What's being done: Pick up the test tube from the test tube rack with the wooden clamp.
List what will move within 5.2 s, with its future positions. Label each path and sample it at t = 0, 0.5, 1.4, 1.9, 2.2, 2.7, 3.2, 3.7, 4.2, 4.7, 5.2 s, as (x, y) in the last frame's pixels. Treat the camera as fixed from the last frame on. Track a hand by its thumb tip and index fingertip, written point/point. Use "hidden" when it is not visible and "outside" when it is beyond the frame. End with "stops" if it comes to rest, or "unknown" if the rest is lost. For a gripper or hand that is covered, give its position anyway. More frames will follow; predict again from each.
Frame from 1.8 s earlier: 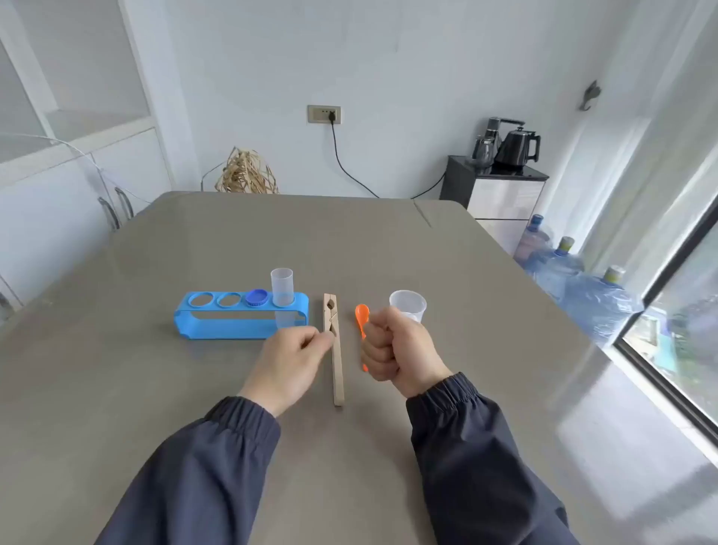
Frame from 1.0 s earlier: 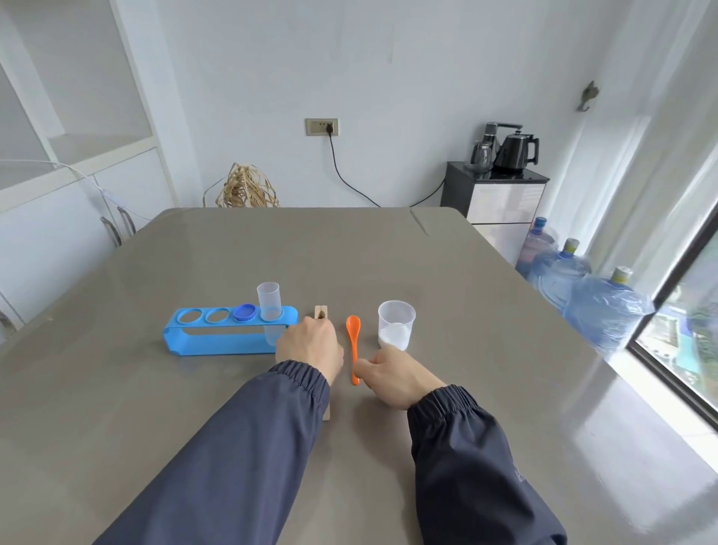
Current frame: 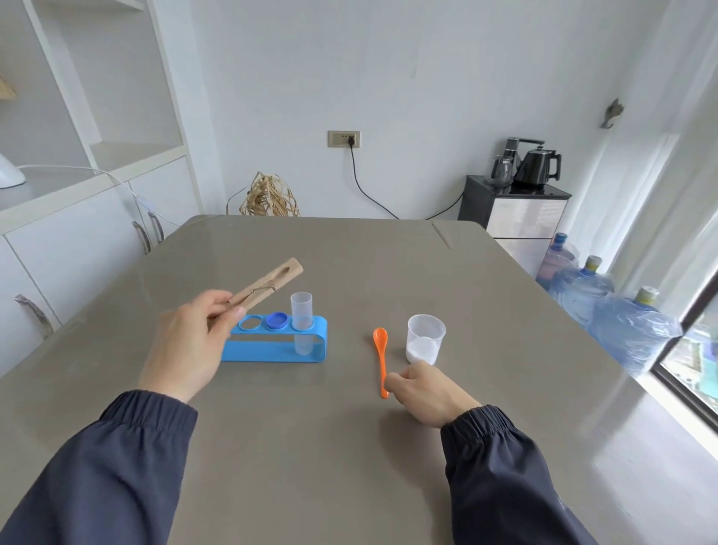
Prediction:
wooden test tube clamp: (242, 300) (244, 310) (246, 317) stops
left hand: (240, 309)/(239, 303) (237, 317)/(238, 320) (231, 318)/(233, 325) (239, 319)/(240, 323) stops
right hand: (390, 382)/(414, 410) (389, 383)/(413, 410) (389, 385)/(402, 416) (388, 385)/(399, 416) (388, 386)/(399, 415) (388, 386)/(403, 415) (388, 384)/(403, 402) (389, 385)/(405, 413) (389, 384)/(405, 402) (388, 385)/(406, 399) (387, 386)/(410, 391)

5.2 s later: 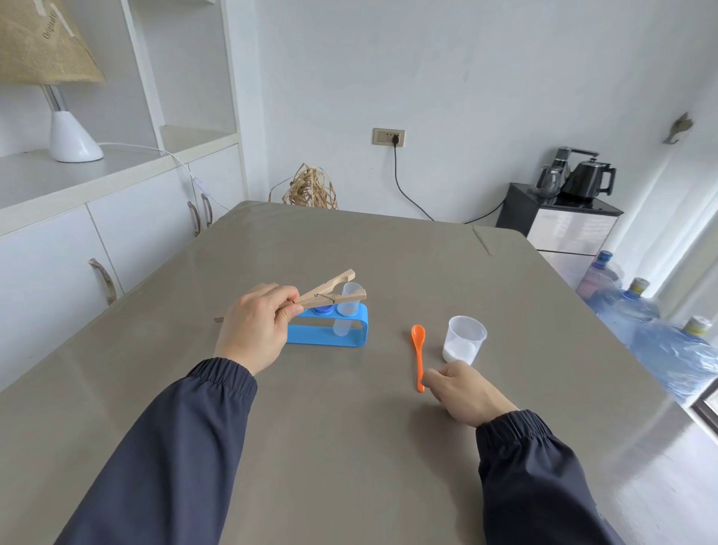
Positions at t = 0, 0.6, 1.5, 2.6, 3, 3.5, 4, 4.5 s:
wooden test tube clamp: (302, 302) (296, 303) (307, 313) (316, 314) stops
clear plastic test tube: (347, 309) (347, 310) (354, 309) (363, 309) stops
blue test tube rack: (314, 325) (314, 325) (323, 326) (332, 321) stops
left hand: (293, 304)/(293, 306) (286, 303)/(287, 309) (299, 311)/(297, 320) (308, 311)/(304, 322) stops
right hand: (424, 381)/(449, 388) (427, 379)/(444, 402) (424, 380)/(442, 393) (382, 346)/(373, 311) (384, 343)/(378, 307) (385, 346)/(374, 311) (380, 344)/(373, 303) (382, 345)/(372, 303)

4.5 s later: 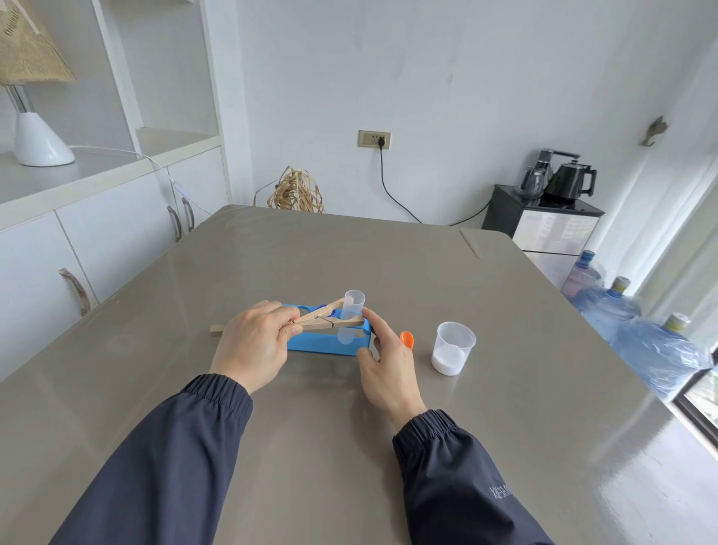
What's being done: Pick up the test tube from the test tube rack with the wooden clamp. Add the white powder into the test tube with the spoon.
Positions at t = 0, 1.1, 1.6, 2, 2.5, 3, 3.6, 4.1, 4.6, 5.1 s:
wooden test tube clamp: (301, 323) (305, 321) (297, 294) (318, 289) (343, 309) (367, 319) (365, 319) (371, 331) (388, 348) (392, 352)
clear plastic test tube: (350, 317) (346, 318) (343, 279) (360, 267) (375, 283) (390, 279) (373, 263) (373, 274) (389, 293) (392, 298)
orange plastic spoon: (407, 343) (407, 343) (407, 343) (407, 343) (407, 343) (414, 362) (416, 321) (494, 312) (485, 328) (471, 332)
left hand: (290, 322)/(287, 334) (298, 320)/(299, 324) (292, 297)/(290, 296) (316, 290)/(313, 290) (340, 310)/(339, 323) (370, 325)/(363, 330) (363, 325)/(368, 322) (376, 329)/(375, 326) (395, 348)/(390, 342) (402, 353)/(393, 345)
right hand: (369, 354)/(359, 311) (358, 353)/(372, 303) (364, 356)/(360, 327) (363, 355)/(358, 320) (398, 367)/(414, 370) (415, 381)/(424, 388) (425, 347)/(425, 354) (512, 321)/(509, 321) (502, 323)/(493, 326) (487, 326)/(481, 333)

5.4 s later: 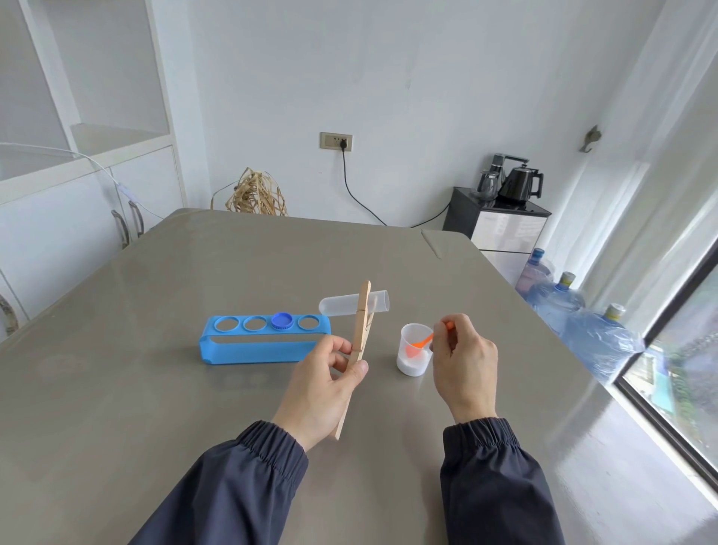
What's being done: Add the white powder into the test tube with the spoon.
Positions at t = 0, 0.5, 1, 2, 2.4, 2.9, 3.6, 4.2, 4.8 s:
wooden test tube clamp: (356, 357) (357, 358) (358, 359) (368, 366) (368, 364) (367, 363) (365, 363) (362, 360) (355, 350)
clear plastic test tube: (353, 303) (355, 305) (355, 307) (364, 314) (364, 312) (363, 312) (359, 312) (357, 308) (357, 300)
orange plastic spoon: (430, 339) (437, 343) (450, 341) (449, 319) (441, 317) (428, 315) (415, 314) (419, 311) (453, 324)
left hand: (366, 357)/(357, 350) (367, 357)/(359, 352) (368, 355)/(360, 354) (377, 364)/(367, 361) (377, 366)/(366, 361) (378, 364)/(367, 360) (375, 362)/(364, 361) (373, 357)/(363, 354) (363, 345)/(358, 348)
right hand: (446, 324)/(440, 334) (459, 333)/(446, 340) (483, 335)/(469, 338) (481, 317)/(467, 320) (472, 315)/(458, 319) (455, 311)/(443, 317) (440, 317)/(430, 317) (450, 322)/(438, 317) (484, 331)/(474, 327)

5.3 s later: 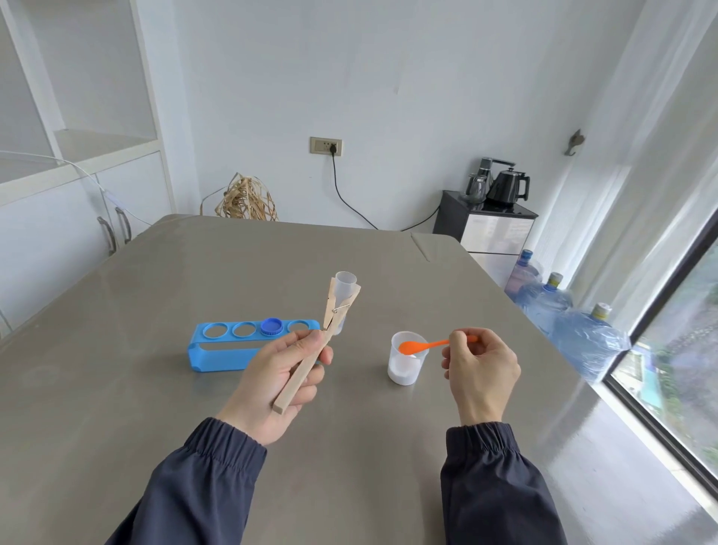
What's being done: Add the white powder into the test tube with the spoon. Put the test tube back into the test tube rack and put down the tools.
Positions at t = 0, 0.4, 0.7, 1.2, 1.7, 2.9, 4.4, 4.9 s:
wooden test tube clamp: (316, 351) (311, 347) (307, 346) (306, 346) (298, 342) (269, 290) (246, 323) (249, 324)
clear plastic test tube: (340, 302) (337, 306) (337, 308) (338, 307) (329, 305) (286, 271) (274, 323) (279, 326)
left hand: (325, 334)/(326, 344) (316, 331)/(325, 338) (312, 330)/(324, 337) (312, 329)/(324, 336) (306, 326)/(317, 335) (265, 292)/(270, 303) (250, 324)/(256, 325) (250, 322)/(257, 324)
right hand: (459, 337)/(450, 337) (454, 342)/(443, 343) (453, 335)/(446, 339) (456, 332)/(450, 335) (466, 322)/(459, 327) (349, 362)/(349, 368) stops

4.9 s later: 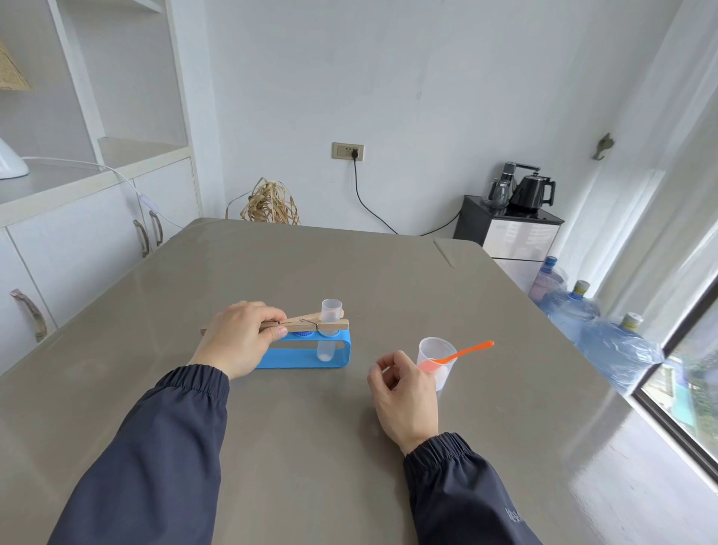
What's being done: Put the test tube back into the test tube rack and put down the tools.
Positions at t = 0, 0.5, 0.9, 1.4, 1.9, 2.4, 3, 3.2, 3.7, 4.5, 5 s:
wooden test tube clamp: (280, 326) (281, 326) (278, 319) (278, 297) (356, 324) (360, 382) (364, 395) stops
orange plastic spoon: (457, 355) (457, 355) (457, 355) (457, 355) (457, 355) (457, 355) (457, 355) (457, 355) (457, 355) (457, 355) (457, 334)
left hand: (281, 323)/(287, 326) (281, 323)/(286, 328) (277, 319)/(281, 327) (276, 301)/(280, 296) (366, 327)/(360, 322) (374, 380)/(354, 372) (364, 390)/(360, 394) (362, 390)/(354, 395) (337, 371)/(317, 368) (325, 367)/(291, 347) (325, 368)/(288, 344)
right hand: (377, 368)/(377, 375) (377, 366)/(378, 374) (377, 366)/(378, 374) (378, 367)/(378, 375) (388, 357)/(382, 365) (374, 363)/(370, 364) (371, 378)/(360, 380) (371, 378)/(361, 378) (404, 368)/(410, 386) (434, 340)/(453, 342) (460, 330)/(453, 326)

